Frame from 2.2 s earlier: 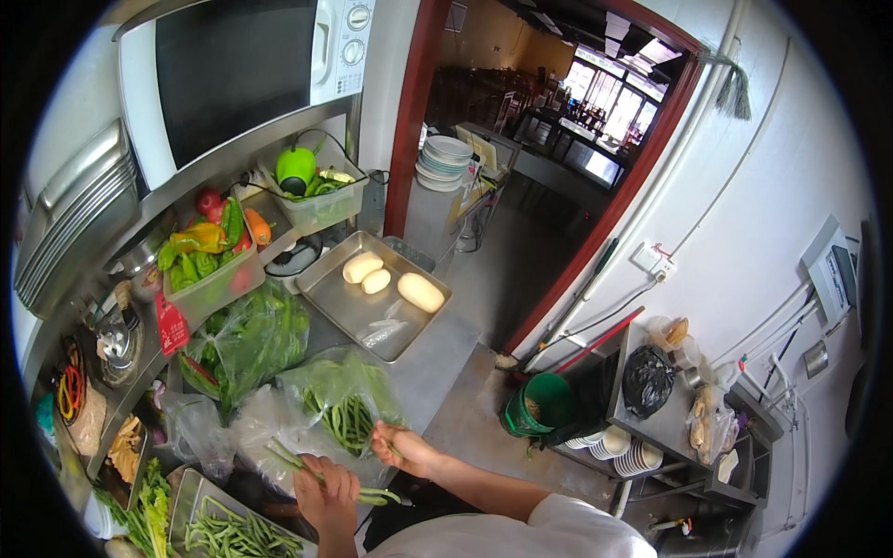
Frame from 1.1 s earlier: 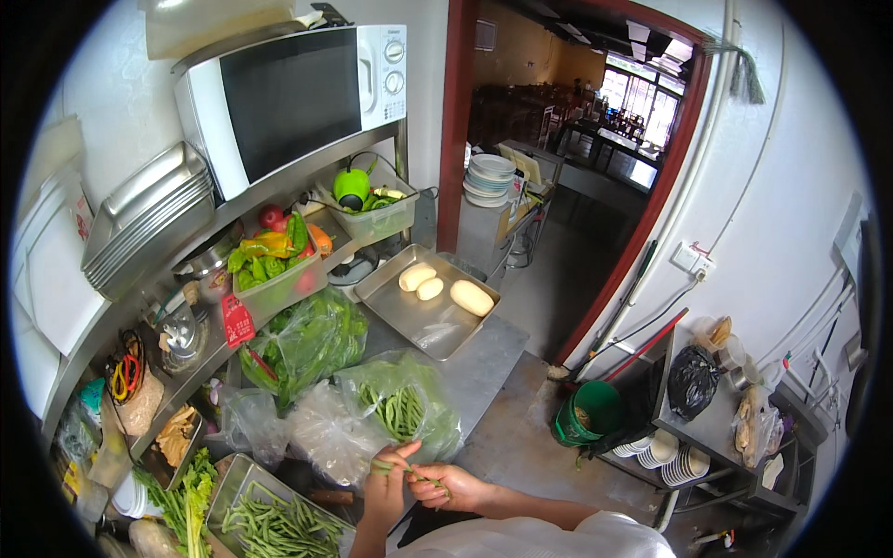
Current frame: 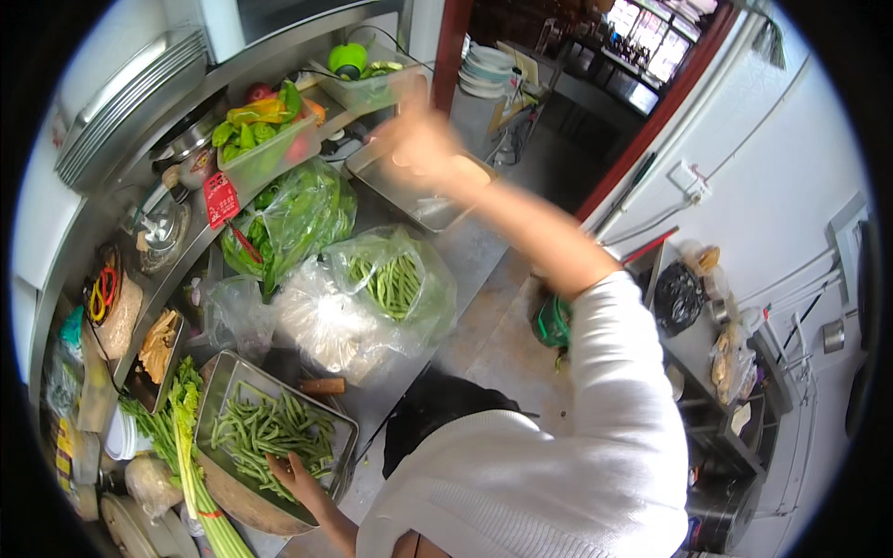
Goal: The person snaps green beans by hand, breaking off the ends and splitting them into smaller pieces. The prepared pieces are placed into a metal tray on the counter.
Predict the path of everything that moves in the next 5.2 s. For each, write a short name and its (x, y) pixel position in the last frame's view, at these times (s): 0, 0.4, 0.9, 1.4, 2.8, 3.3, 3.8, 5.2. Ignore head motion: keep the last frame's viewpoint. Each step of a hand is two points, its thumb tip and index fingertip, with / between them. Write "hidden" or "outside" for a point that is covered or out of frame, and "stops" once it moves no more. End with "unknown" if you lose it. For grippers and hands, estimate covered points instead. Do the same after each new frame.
bunch of green beans: hidden hidden hidden hidden (348, 300) (300, 295) (324, 265) (325, 318)
left hand: (287, 457)/(266, 457) (289, 450)/(271, 452) (309, 406)/(292, 398) (333, 376)/(320, 367) (348, 295)/(356, 288) (279, 275)/(308, 266) (310, 265)/(343, 266) (297, 301)/(312, 297)
right hand: (383, 168)/(381, 133) (656, 62)/(656, 64) (383, 305)/(377, 302) (387, 317)/(392, 296) (395, 290)/(395, 284) (360, 256)/(351, 251) (347, 204)/(370, 221) (363, 304)/(367, 337)

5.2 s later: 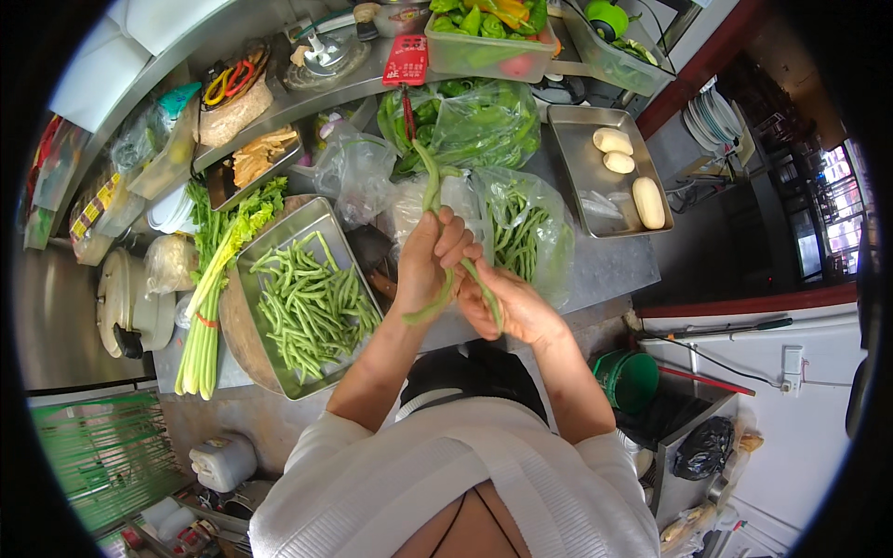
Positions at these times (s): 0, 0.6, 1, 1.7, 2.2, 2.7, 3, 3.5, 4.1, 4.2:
bunch of green beans: (444, 244) (473, 279) (450, 301) (486, 268) (468, 312) (484, 332) (416, 348) hidden hidden hidden
left hand: (428, 211)/(447, 219) (460, 277)/(478, 300) (442, 296)/(436, 291) (477, 266)/(477, 273) (466, 286)/(473, 300) (464, 325)/(459, 310) (379, 299)/(367, 299) (282, 310)/(262, 298) (462, 311)/(460, 271) (494, 315)/(502, 275)
right hand: (487, 257)/(468, 287) (498, 250)/(492, 283) (467, 293)/(437, 325) (494, 300)/(491, 304) (513, 289)/(498, 315) (473, 329)/(478, 340) (399, 323)/(405, 333) (309, 285)/(310, 251) (519, 258)/(516, 259) (506, 245)/(502, 247)

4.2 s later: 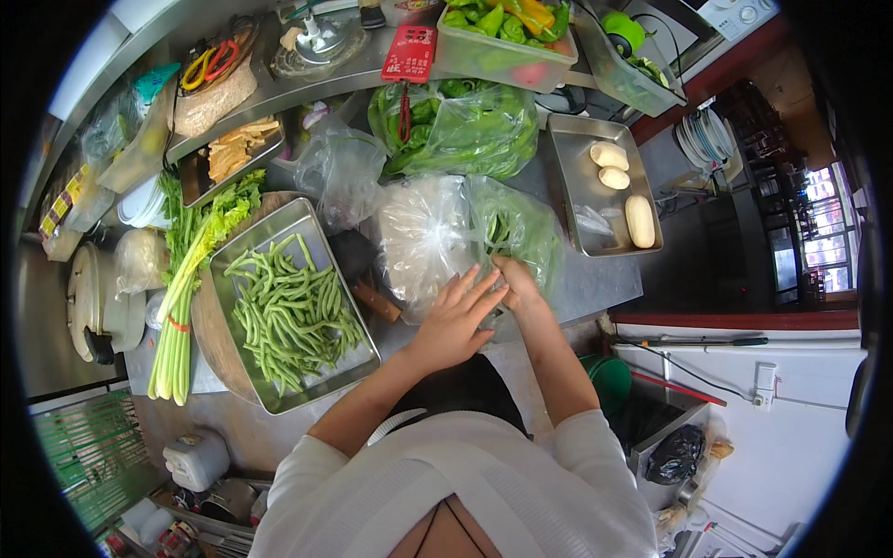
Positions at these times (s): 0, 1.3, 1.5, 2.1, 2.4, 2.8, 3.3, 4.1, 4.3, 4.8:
bunch of green beans: hidden (416, 298) (427, 319) (432, 324) (431, 291) (361, 280) (406, 291) (402, 331) (391, 355) (359, 375)
left hand: (483, 333)/(493, 293) (437, 296)/(450, 280) (447, 324)/(462, 310) (444, 332)/(458, 325) (439, 265)/(458, 275) (324, 222)/(341, 216) (372, 240)/(392, 243) (381, 313)/(403, 307) (381, 347)/(399, 332) (347, 356)/(339, 344)
right hand: (492, 254)/(487, 255) (488, 291)/(491, 270) (462, 277)/(467, 274) (474, 312)/(478, 303) (471, 212)/(485, 208) (503, 249)/(501, 234) (444, 300)/(443, 339) (417, 300)/(403, 322) (399, 336)/(388, 363) (359, 328)/(358, 357)

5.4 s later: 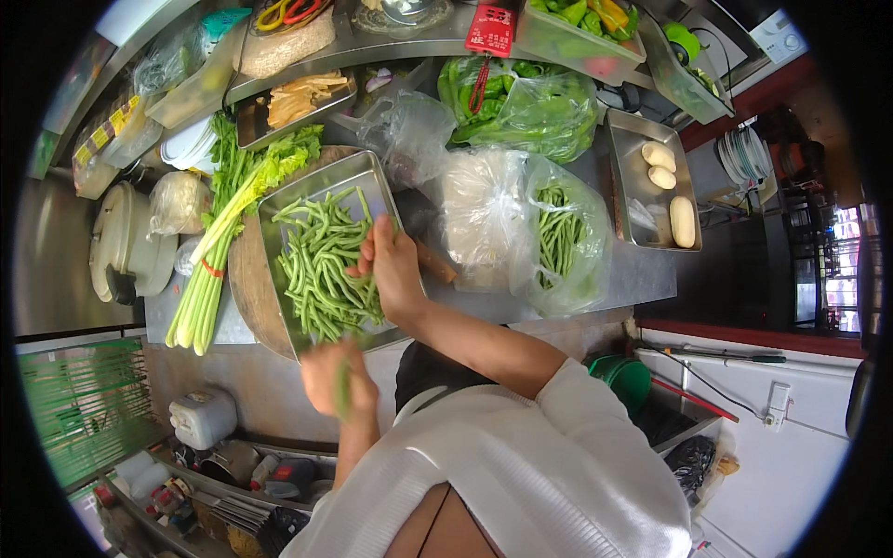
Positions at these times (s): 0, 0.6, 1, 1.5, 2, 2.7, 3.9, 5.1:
bunch of green beans: hidden hidden hidden (535, 222) (417, 271) (412, 245) (379, 328) hidden
left hand: (357, 338)/(352, 335) (354, 281)/(337, 256) (450, 271)/(453, 243) (544, 229)/(553, 209) (390, 199)/(394, 234) (343, 184)/(360, 206) (311, 280)/(310, 299) (404, 272)/(399, 252)
right hand: (378, 216)/(364, 239) (544, 216)/(549, 212) (565, 214)/(567, 221) (545, 242)/(549, 230) (531, 218)/(510, 197) (548, 224)/(550, 217) (386, 336)/(388, 329) (523, 207)/(524, 211)

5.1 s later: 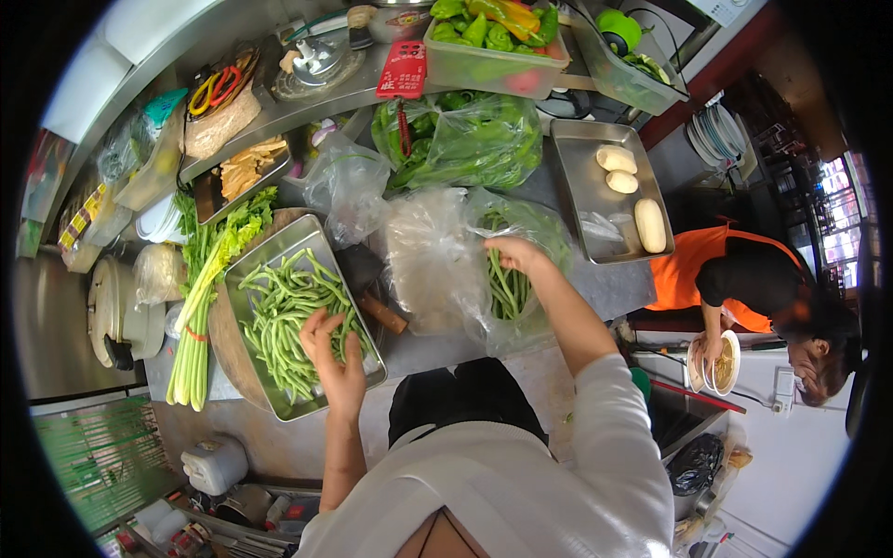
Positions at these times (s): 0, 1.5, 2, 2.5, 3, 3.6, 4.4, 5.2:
bunch of green beans: hidden (417, 349) (403, 318) (404, 311) (397, 338) (345, 330) hidden hidden
left hand: (350, 339)/(341, 321) (430, 344)/(437, 362) (413, 275)/(423, 309) (341, 227)/(357, 248) (362, 252)/(383, 277) (274, 402)/(290, 392) (376, 324)/(371, 308) (464, 232)/(476, 233)
right hand: (478, 243)/(481, 246) (468, 343)/(479, 336) (466, 287)/(475, 277) (562, 160)/(561, 175) (415, 339)/(399, 374) (355, 260)/(336, 274) (453, 283)/(461, 281) (514, 227)/(538, 247)

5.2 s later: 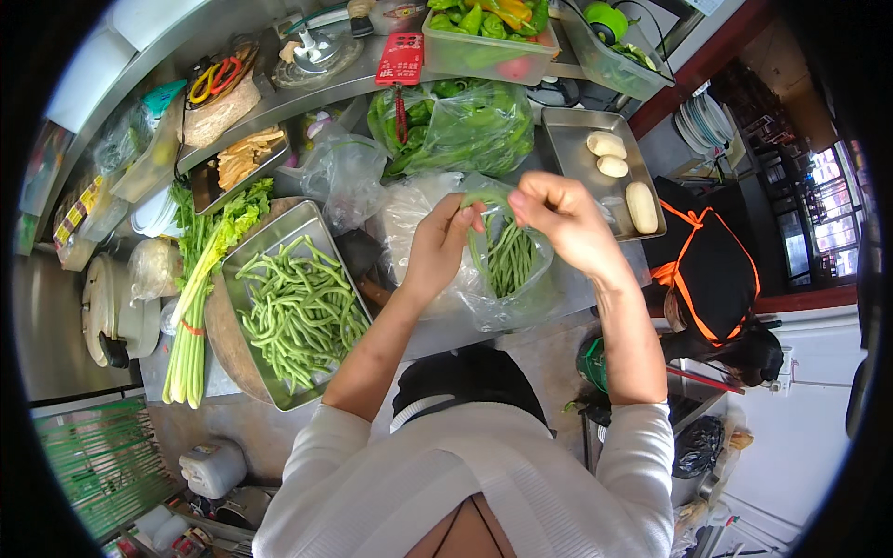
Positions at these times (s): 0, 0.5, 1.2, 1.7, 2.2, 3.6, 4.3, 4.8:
long green bean: (470, 216) (402, 215) (413, 269) (388, 294) (362, 354) hidden hidden hidden
long green bean: hidden hidden hidden hidden hidden (517, 260) (385, 238) (355, 259)
left hand: (464, 209)/(475, 211) (373, 197)/(390, 196) (387, 249)/(404, 251) (375, 291)/(388, 285) (338, 356)/(335, 321) (523, 271)/(529, 244) (370, 222)/(398, 210) (318, 232)/(341, 215)
right hand: (514, 198)/(537, 218) (479, 261)/(479, 247) (495, 263)/(498, 255) (445, 247)/(444, 272) (342, 347)/(357, 361) (563, 259)/(573, 259) (576, 157)/(585, 165) (462, 277)/(461, 297)

